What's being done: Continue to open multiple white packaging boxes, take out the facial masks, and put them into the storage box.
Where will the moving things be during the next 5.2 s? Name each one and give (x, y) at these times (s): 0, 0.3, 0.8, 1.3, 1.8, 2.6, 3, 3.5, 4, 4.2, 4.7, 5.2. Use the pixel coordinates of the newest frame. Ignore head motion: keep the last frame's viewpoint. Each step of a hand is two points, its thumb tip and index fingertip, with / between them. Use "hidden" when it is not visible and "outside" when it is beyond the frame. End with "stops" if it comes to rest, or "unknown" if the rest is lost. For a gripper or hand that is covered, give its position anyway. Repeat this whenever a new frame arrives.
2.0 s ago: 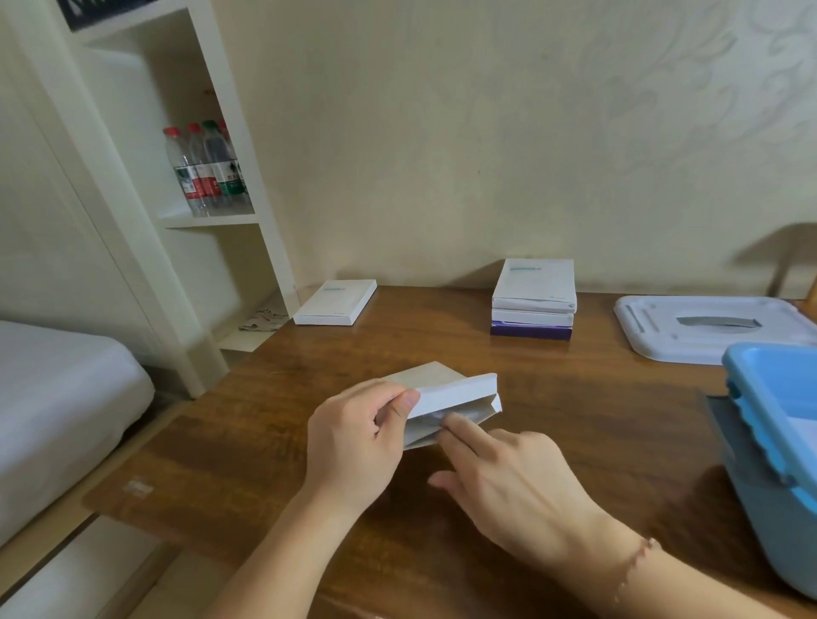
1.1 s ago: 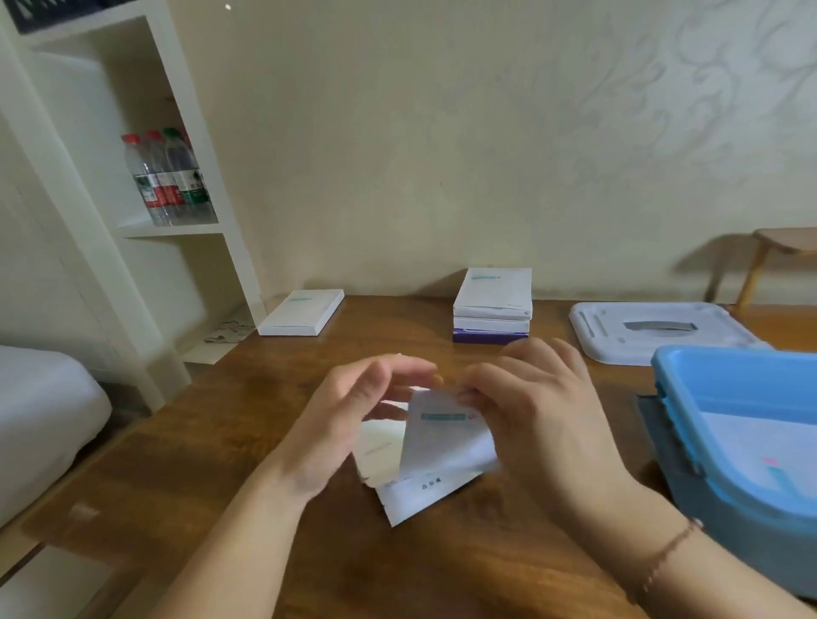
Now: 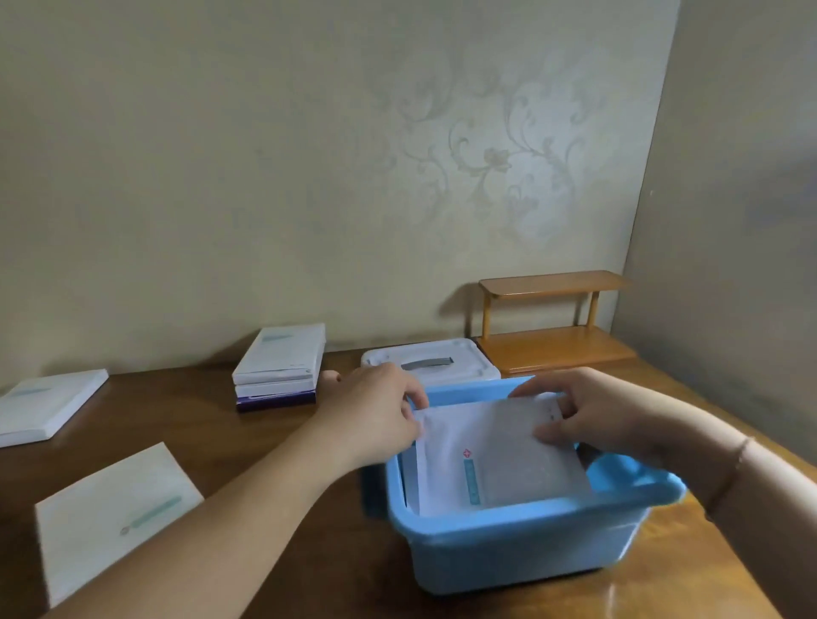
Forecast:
white cardboard mask box: (115, 517) (115, 517) (115, 517) (135, 518) (147, 506) (112, 506) stops
white facial mask sachet: (498, 457) (492, 471) (464, 478) (464, 478) (464, 478) (464, 478) (464, 478) (464, 478) (464, 478) (464, 478) hidden hidden
white facial mask sachet: hidden hidden hidden outside (118, 613) (157, 536) (208, 460) (395, 343) (508, 379) (506, 425) (487, 468) (463, 480)
left hand: (430, 411)/(428, 399) (453, 444)/(413, 423) (450, 425)/(428, 403) outside/(102, 578) (88, 580)/(91, 575) (94, 595)/(127, 545) (138, 492)/(147, 455) (352, 385)/(355, 354) (459, 341)/(440, 299) (446, 358)/(439, 330) (419, 412)/(432, 409) (329, 460)/(336, 441)
right hand: (534, 434)/(507, 402) (518, 451)/(494, 413) (478, 436)/(475, 390) (83, 614)/(80, 579) outside (167, 503)/(169, 505) (259, 407)/(269, 417) (395, 421)/(383, 413) (546, 377)/(542, 346) (536, 401)/(526, 374) (497, 442)/(488, 417) (466, 395)/(464, 391)

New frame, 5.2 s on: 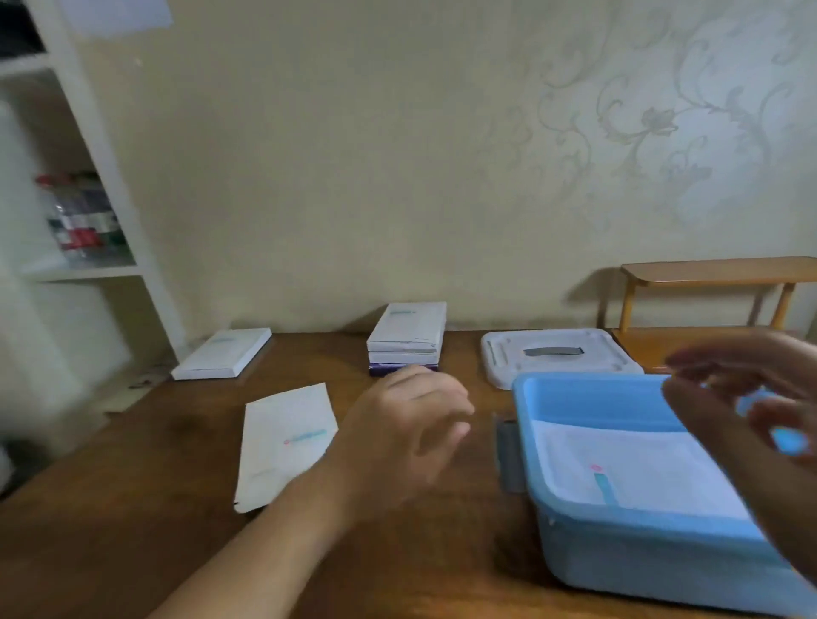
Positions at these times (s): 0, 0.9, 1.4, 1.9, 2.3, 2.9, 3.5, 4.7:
white cardboard mask box: (283, 440) (263, 437) (270, 433) (276, 439) (270, 443) (279, 445) (276, 439) (272, 446)
left hand: (467, 427)/(475, 410) (182, 423)/(214, 423) (203, 364)/(208, 357) (206, 375)/(218, 373) (228, 385)/(214, 388) (232, 397)/(219, 397) (240, 395)/(230, 384) (239, 339)/(256, 338)
right hand: (639, 379)/(637, 375) (309, 406)/(306, 407) (297, 348)/(296, 354) (302, 364)/(295, 367) (277, 373)/(298, 379) (255, 374)/(258, 385) (260, 341)/(259, 355) (252, 330)/(248, 339)

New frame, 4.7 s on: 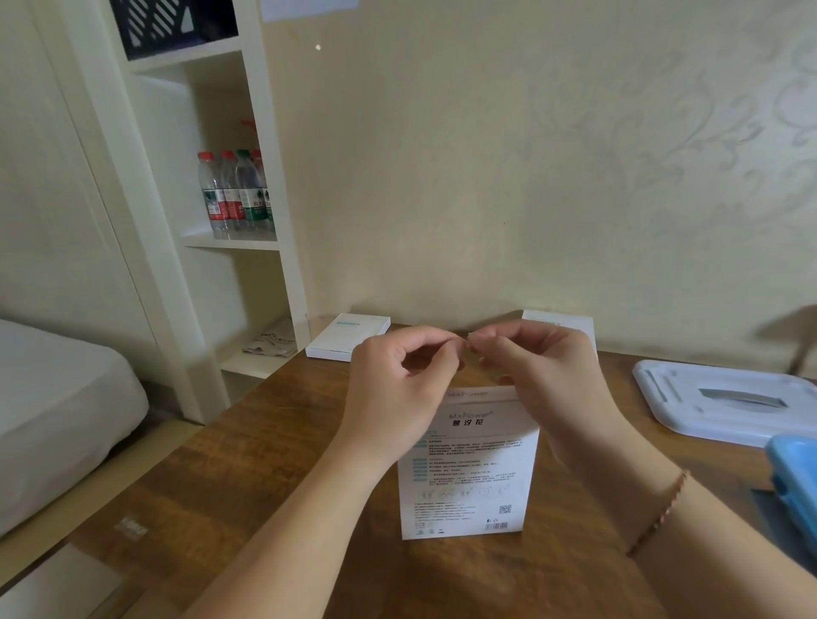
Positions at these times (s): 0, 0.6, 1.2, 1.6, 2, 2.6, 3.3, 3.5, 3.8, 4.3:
white cardboard mask box: (467, 462) (462, 465) (461, 466) (462, 467) (463, 469) (501, 454) (543, 317) (559, 314) (557, 332) (559, 328)
left hand: (457, 341)/(474, 343) (458, 346)/(474, 342) (460, 364)/(481, 365) (460, 377)/(478, 370) (463, 378)/(476, 385) (456, 388)/(478, 383) (554, 369)/(531, 301) (545, 349)/(535, 306) (550, 353)/(528, 315) (499, 353)/(476, 317)
right hand: (470, 334)/(467, 344) (468, 375)/(472, 329) (470, 384)/(480, 386) (470, 395)/(475, 397) (471, 404)/(473, 403) (544, 377)/(513, 374) (584, 325)/(587, 333) (556, 359)/(577, 330) (564, 357)/(595, 338) (553, 349)/(598, 328)

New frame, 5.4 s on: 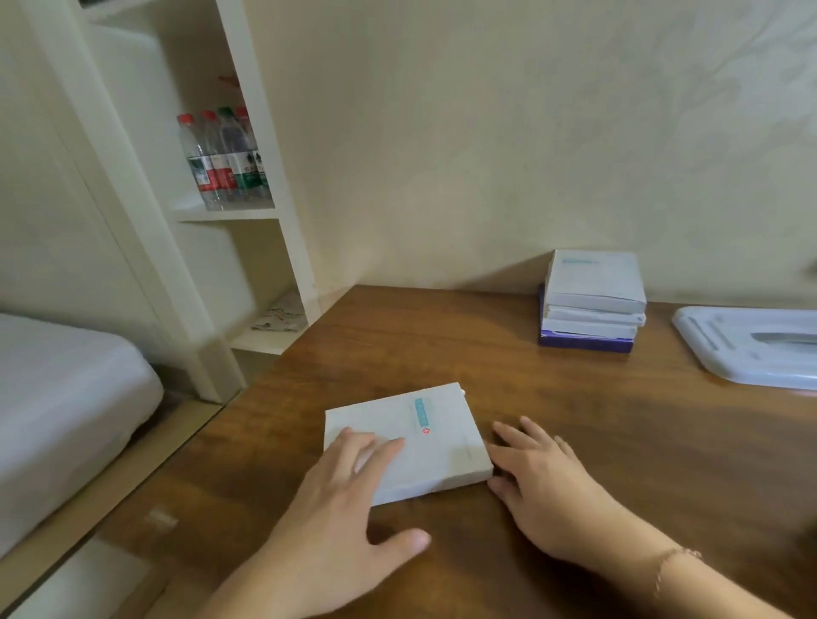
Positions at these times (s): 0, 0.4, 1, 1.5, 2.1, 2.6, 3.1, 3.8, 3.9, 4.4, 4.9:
white cardboard mask box: (408, 440) (479, 479) (596, 533) (566, 507) (563, 511) (559, 503) (552, 489) (552, 486) (555, 485) (576, 482) (588, 485)
left hand: (431, 532)/(403, 429) (484, 529)/(461, 462) (581, 538)/(594, 468) (570, 430)/(553, 400) (547, 423)/(540, 399) (538, 410)/(531, 393) (524, 391)/(520, 374) (536, 396)/(524, 373) (543, 402)/(529, 375) (565, 423)/(560, 371) (588, 389)/(586, 378)
right hand: (485, 462)/(465, 424) (601, 587)/(580, 525) (667, 455)/(655, 469) (593, 462)/(612, 421) (588, 423)/(614, 408) (586, 403)/(599, 385) (560, 406)/(566, 398) (593, 388)/(589, 375) (595, 376)/(595, 371) (635, 365)/(618, 383) (610, 367)/(598, 374)

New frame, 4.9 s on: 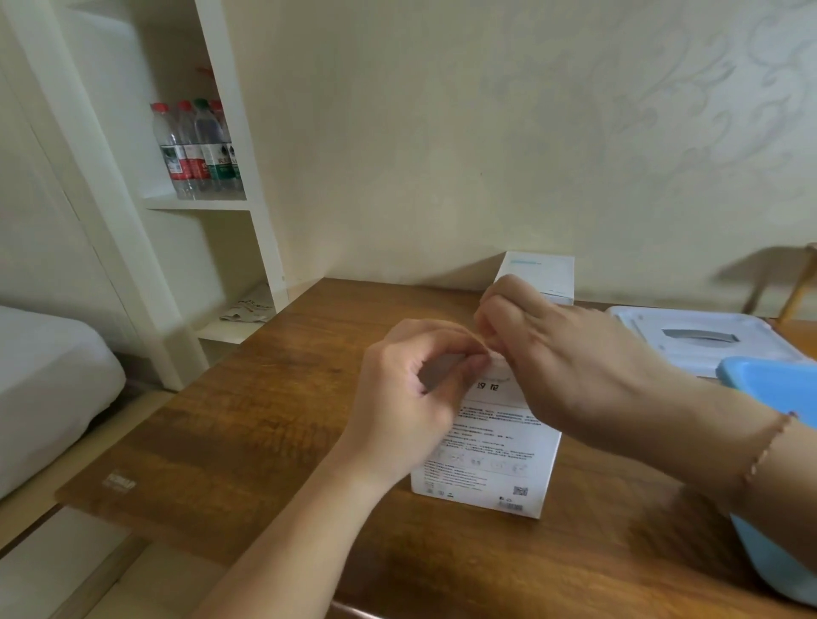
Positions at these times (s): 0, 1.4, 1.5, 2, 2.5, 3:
left hand: (487, 356)/(486, 347) (487, 344)/(489, 352) (486, 345)/(489, 352) (491, 346)/(489, 356) (434, 343)/(462, 328) (441, 326)/(458, 319)
right hand: (503, 339)/(491, 343) (506, 360)/(495, 359) (504, 364)/(491, 363) (503, 372)/(467, 361) (536, 353)/(523, 344) (523, 342)/(506, 346)

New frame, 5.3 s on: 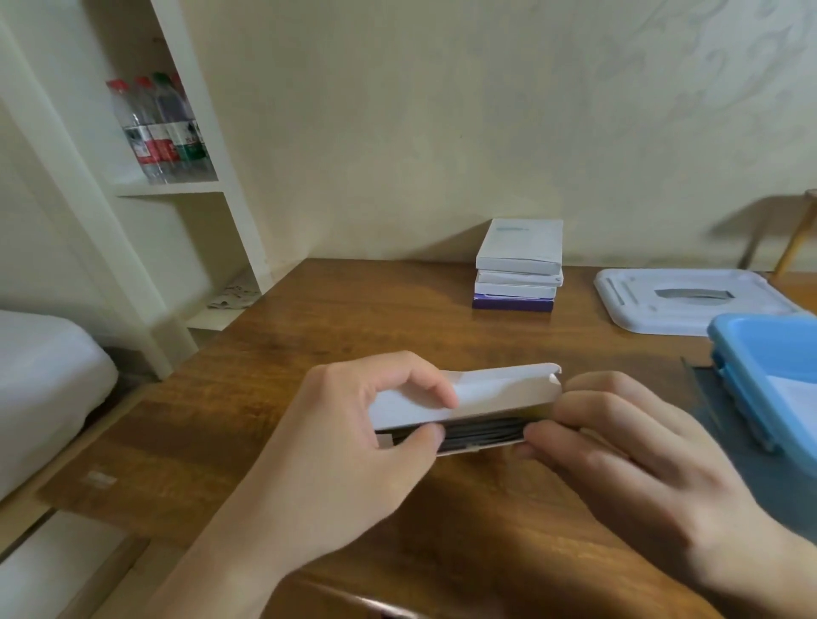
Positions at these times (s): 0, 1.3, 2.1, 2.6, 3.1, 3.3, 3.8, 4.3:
white cardboard mask box: hidden (455, 409) (384, 382) (368, 385) (328, 378) stops
white facial mask sachet: hidden (456, 437) (501, 434) (497, 438) (763, 485) outside outside outside

